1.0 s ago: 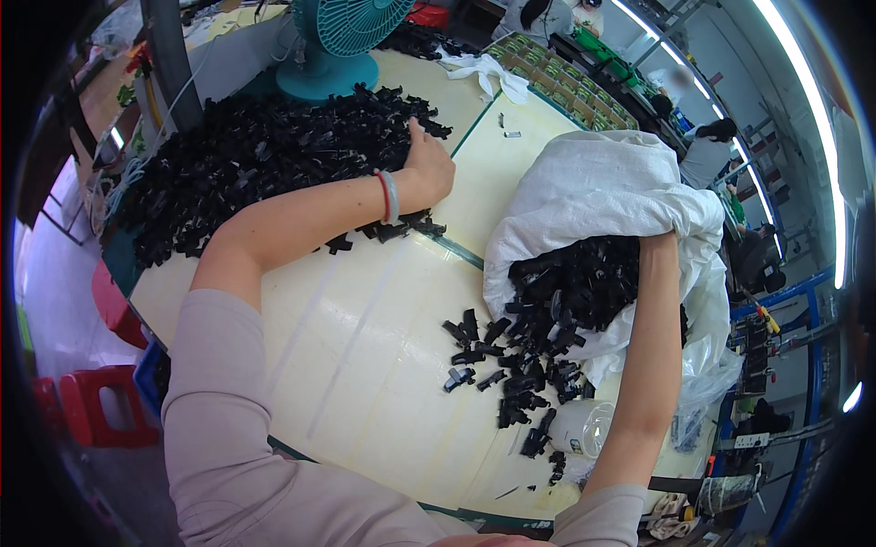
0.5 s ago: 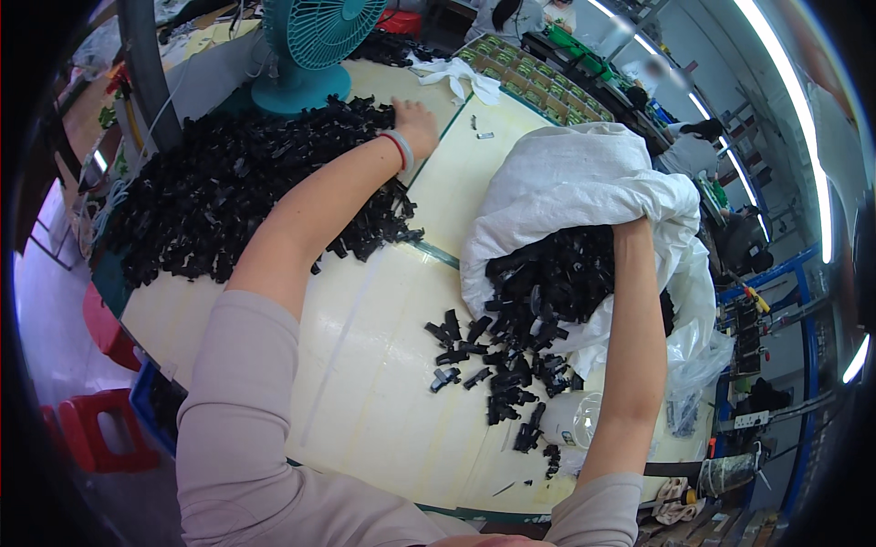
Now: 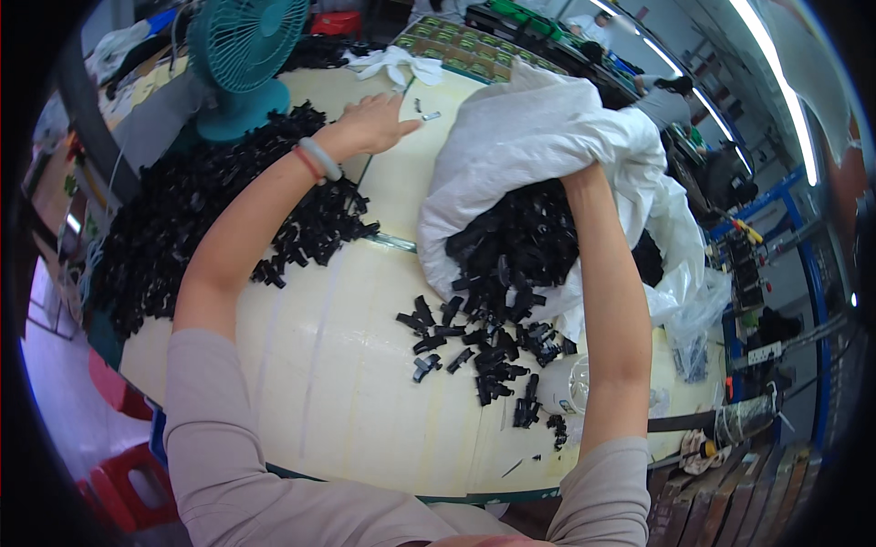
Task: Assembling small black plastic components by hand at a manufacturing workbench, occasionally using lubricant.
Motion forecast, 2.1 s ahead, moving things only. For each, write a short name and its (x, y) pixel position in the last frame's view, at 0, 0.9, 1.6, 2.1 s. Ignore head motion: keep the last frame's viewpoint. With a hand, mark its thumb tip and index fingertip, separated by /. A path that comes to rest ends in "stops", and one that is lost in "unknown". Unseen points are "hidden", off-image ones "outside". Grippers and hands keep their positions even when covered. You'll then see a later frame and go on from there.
white woven sack of black plastic parts: (534, 185) (519, 182) (529, 180) (513, 192)
left hand: (408, 137)/(396, 101) (452, 117)/(439, 112) (443, 157)/(438, 151) (417, 150)/(421, 139)
right hand: (565, 98)/(547, 79) (545, 80)/(550, 88) (570, 49)/(571, 49) (527, 101)/(532, 103)

